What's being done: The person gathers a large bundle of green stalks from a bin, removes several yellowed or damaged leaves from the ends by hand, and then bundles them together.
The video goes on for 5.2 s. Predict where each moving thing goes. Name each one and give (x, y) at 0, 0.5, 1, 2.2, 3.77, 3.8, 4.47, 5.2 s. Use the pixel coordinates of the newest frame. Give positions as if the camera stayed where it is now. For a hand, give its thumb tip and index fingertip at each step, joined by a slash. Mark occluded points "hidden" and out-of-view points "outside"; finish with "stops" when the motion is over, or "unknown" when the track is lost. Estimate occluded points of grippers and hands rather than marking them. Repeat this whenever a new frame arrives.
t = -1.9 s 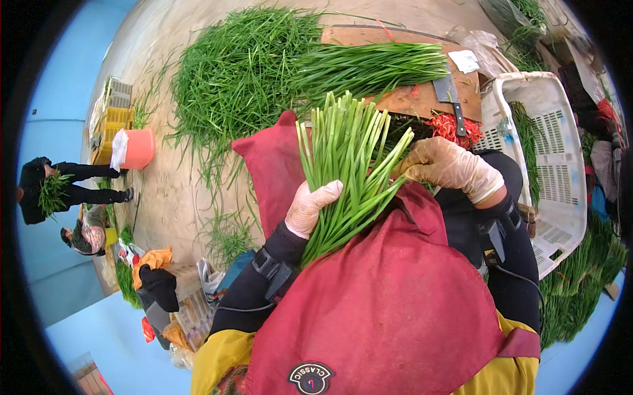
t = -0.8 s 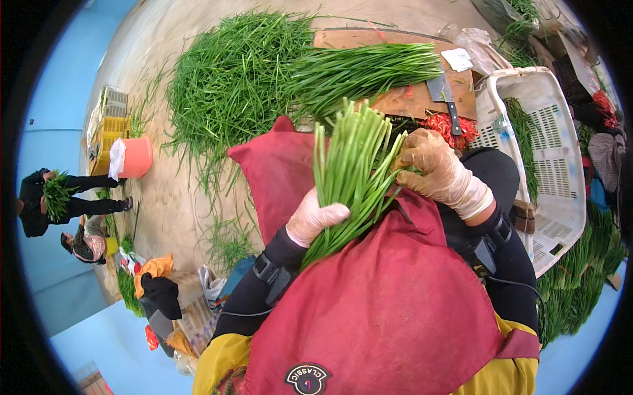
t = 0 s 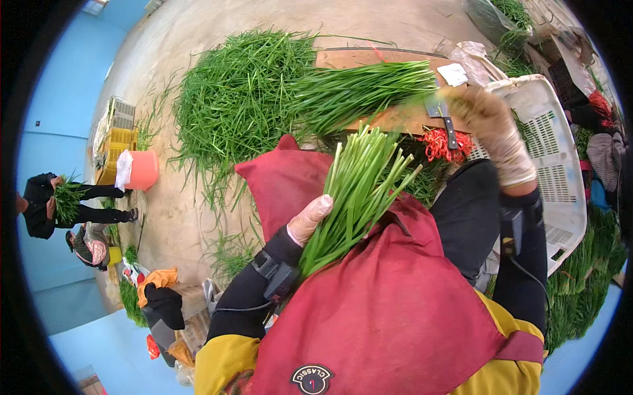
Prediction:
left hand: (324, 193)/(363, 185) (322, 178)/(367, 179) (358, 226)/(370, 197) (362, 228)/(371, 199) (360, 227)/(369, 198) (359, 227)/(368, 199) (357, 208)/(370, 206) (343, 196)/(344, 188)
right hand: (451, 106)/(444, 94) (425, 142)/(405, 135) (396, 178)/(386, 170) (385, 165)/(386, 159) (389, 165)/(385, 162) (395, 158)/(391, 156) (383, 163)/(354, 135) (369, 170)/(344, 138)

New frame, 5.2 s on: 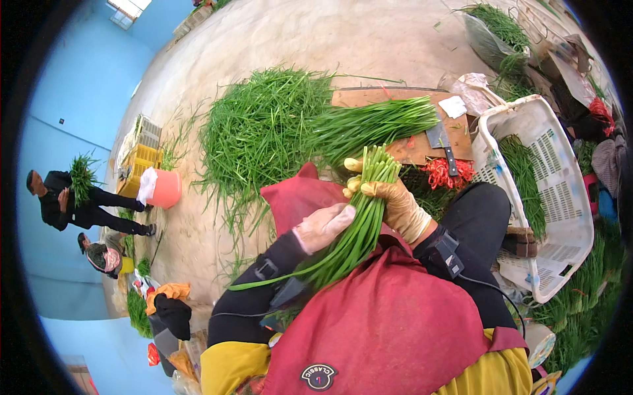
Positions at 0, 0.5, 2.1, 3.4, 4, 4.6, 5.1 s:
bunch of green chive stalks: (360, 222) (343, 239) (461, 167) outside (443, 60) (463, 97) (456, 147)
left hand: (349, 214)/(351, 210) (400, 174)/(402, 144) (324, 212)/(335, 178) (335, 201)/(331, 170) (339, 222)/(345, 198) (327, 122)/(317, 77) (398, 151)/(406, 109)
right hand: (369, 188)/(350, 164) (374, 182)/(349, 170) (556, 140)/(550, 123) unknown

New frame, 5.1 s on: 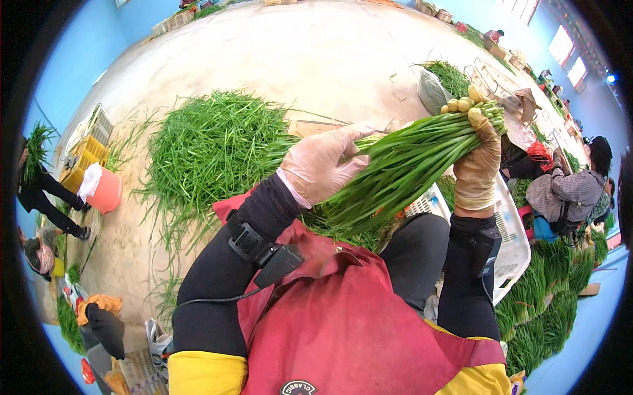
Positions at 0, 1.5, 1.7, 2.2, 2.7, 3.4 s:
bunch of green chive stalks: (410, 163) (361, 193) (366, 187) (360, 194) (380, 191) (350, 202)
loose chive leaves: hidden hidden (296, 205) (299, 223) (284, 221) (301, 203)
left hand: (367, 162)/(377, 132) (357, 154)/(371, 145) (332, 160)/(343, 152) (316, 180)/(325, 173) (267, 188)/(275, 179) (295, 175)/(301, 169)
right hand: (476, 114)/(472, 93) (364, 159)/(371, 141) (364, 160)/(372, 140) (355, 160)/(360, 143) (407, 139)/(412, 125) (359, 170)/(353, 147)

